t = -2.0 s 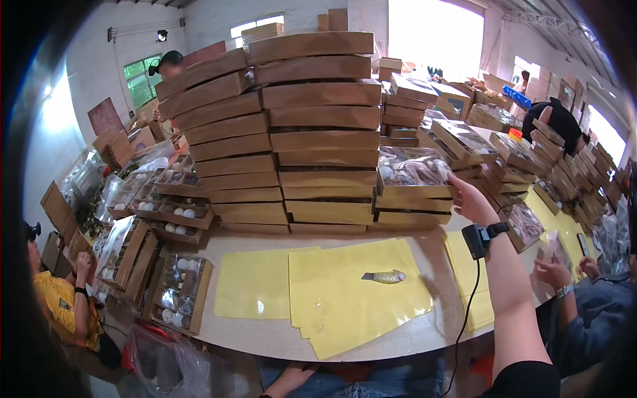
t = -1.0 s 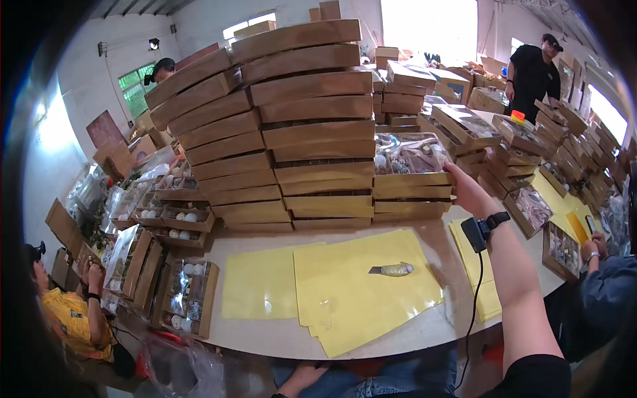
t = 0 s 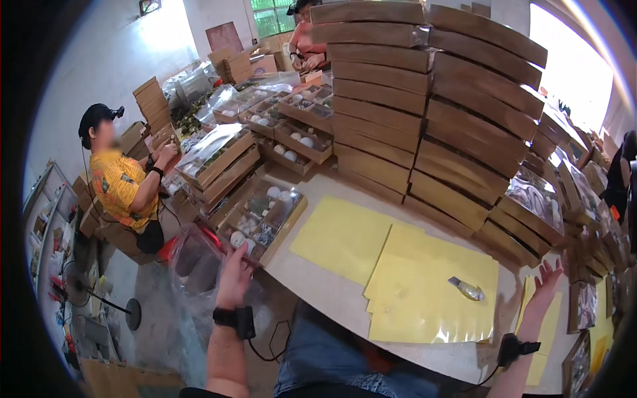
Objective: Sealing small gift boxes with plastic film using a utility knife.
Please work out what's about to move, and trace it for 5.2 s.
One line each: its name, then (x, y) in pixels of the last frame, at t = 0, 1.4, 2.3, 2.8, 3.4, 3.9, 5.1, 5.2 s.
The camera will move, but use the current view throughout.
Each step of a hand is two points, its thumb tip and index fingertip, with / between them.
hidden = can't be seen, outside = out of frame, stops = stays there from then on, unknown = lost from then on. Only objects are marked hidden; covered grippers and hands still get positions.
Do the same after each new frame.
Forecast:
cardboard gift box with clear lid and white balls: (261, 219) (404, 316) (410, 372) stops
utility knife with wrapped handle: (468, 290) (468, 290) (459, 293) (431, 314) (430, 309) (436, 302) (434, 291) (433, 291)
clear tape strip: hidden hidden hidden hidden hidden (400, 278) (433, 229) (432, 229)
left hand: (243, 247)/(241, 238) (333, 295)/(350, 283) (365, 341)/(380, 334) (397, 323)/(405, 310) (402, 322)/(411, 295) (399, 322)/(415, 280) (415, 290)/(443, 252) (415, 289)/(443, 252)
right hand: (561, 271)/(556, 259) (427, 373)/(465, 319) (457, 309)/(467, 289) (434, 324)/(432, 309) (431, 322)/(431, 306) (432, 314)/(434, 298) (427, 304)/(435, 291) (428, 303)/(436, 291)

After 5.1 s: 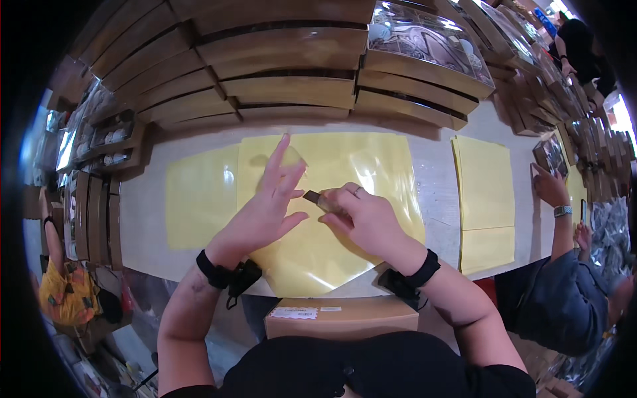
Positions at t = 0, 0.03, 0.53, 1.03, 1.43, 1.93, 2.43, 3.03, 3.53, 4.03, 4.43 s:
cardboard gift box with clear lid and white balls: (341, 318) (341, 318) (341, 318) (341, 318) (341, 318) (341, 318) (341, 318) (340, 318) (325, 317) (358, 319) (365, 321)
clear tape strip: (283, 132) (282, 133) (223, 126) (277, 128) (201, 131) (140, 146) (110, 269) (218, 319) (209, 311) (207, 259) (264, 230)
clear tape strip: (300, 159) (298, 160) (236, 146) (301, 165) (202, 180) (171, 130) (134, 209) (247, 258) (236, 250) (249, 232) (296, 263)
left hand: (303, 212)/(307, 158) (302, 211)/(306, 158) (263, 188)/(242, 142) (297, 208)/(310, 169) (253, 196)/(260, 165) (244, 239)/(141, 146) (246, 307)/(112, 255) (308, 341)/(221, 324) (311, 341)/(210, 306) (263, 318)/(200, 250) (282, 338)/(260, 241)
right hand: (326, 221)/(329, 200) (326, 220)/(329, 200) (326, 219)/(329, 197) (325, 221)/(326, 199) (326, 229)/(325, 200) (310, 264)/(288, 198) (371, 243)/(380, 240) (359, 322)/(363, 312) (356, 319)/(346, 304) (391, 339)/(389, 309) (398, 333)/(392, 306)

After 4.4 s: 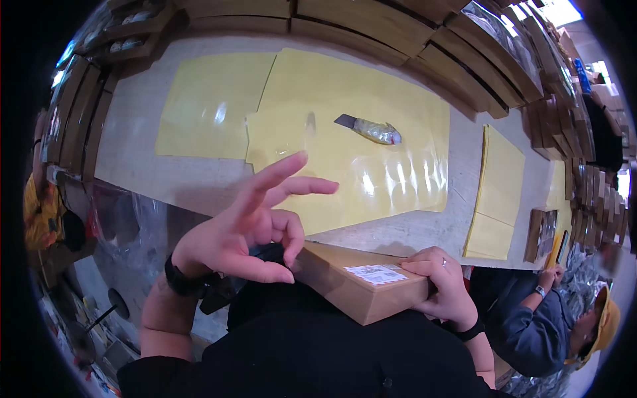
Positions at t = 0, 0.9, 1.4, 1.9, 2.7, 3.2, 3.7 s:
cardboard gift box with clear lid and white balls: (360, 282) (427, 243) (357, 256) (346, 270) (343, 270) (338, 259) (348, 261)
clear tape strip: (310, 134) (238, 73) (187, 276) (399, 187) (339, 4) (306, 0) (401, 80)
clear tape strip: (338, 184) (298, 91) (371, 167) (360, 223) (382, 239) hidden hidden
left hand: (288, 281)/(301, 147) (309, 252)/(246, 94) (297, 302)/(288, 194) (326, 284)/(393, 174) (368, 282)/(316, 60) (353, 284)/(309, 47) (360, 263)/(365, 98)
right hand: (400, 300)/(405, 267) (435, 293)/(440, 252) (434, 319)/(483, 211) (389, 302)/(405, 256) (383, 309)/(401, 260) (383, 311)/(402, 253) (388, 307)/(403, 253)

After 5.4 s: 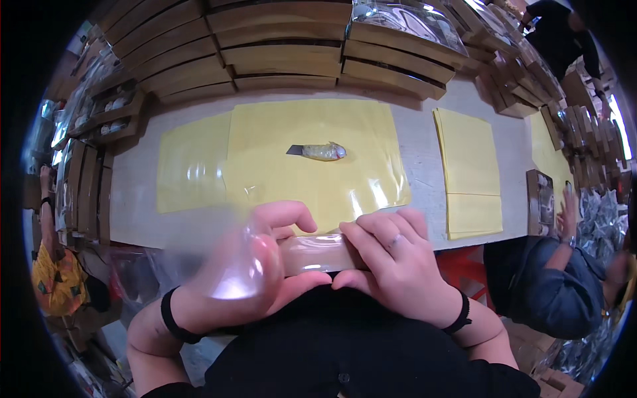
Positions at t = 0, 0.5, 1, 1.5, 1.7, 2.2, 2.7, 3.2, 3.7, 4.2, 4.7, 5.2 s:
cardboard gift box with clear lid and white balls: (320, 255) (342, 281) (335, 275) (451, 89) (505, 35) (427, 15) (422, 5) (422, 5) (422, 5) (411, 19) (425, 15) outside
clear tape strip: (229, 267) (263, 259) hidden hidden hidden hidden hidden hidden hidden hidden hidden hidden
left hand: (315, 282)/(267, 206) (259, 267)/(260, 247) (311, 258)/(315, 207) (266, 227)/(292, 218) (225, 224)/(252, 210) (173, 224)/(200, 203) (121, 202)/(142, 180) (139, 203)/(157, 183) (154, 194)/(169, 179) (155, 213)/(170, 193) (53, 235)/(41, 218) unknown
right hand: (336, 283)/(351, 236) (400, 308)/(419, 246) (401, 305)/(419, 241) (533, 108)/(491, 89) (558, 74)/(538, 65) (450, 25)/(432, 36) (628, 236)/(578, 232) unknown

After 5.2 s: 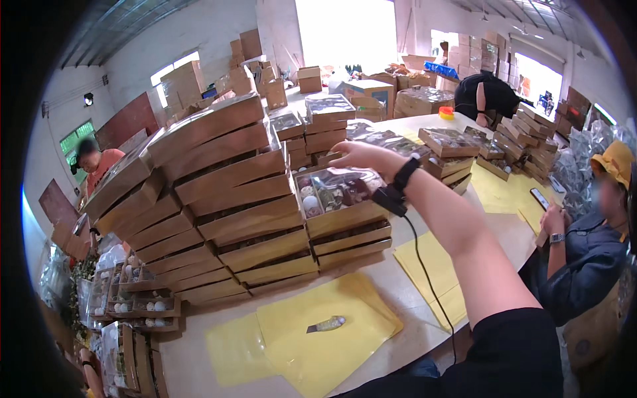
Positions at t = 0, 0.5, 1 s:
left hand: (139, 365)/(115, 350) (128, 371)/(102, 362) (150, 279)/(129, 292)
right hand: (329, 166)/(332, 150) (319, 179)/(330, 180) (320, 179)/(331, 182)

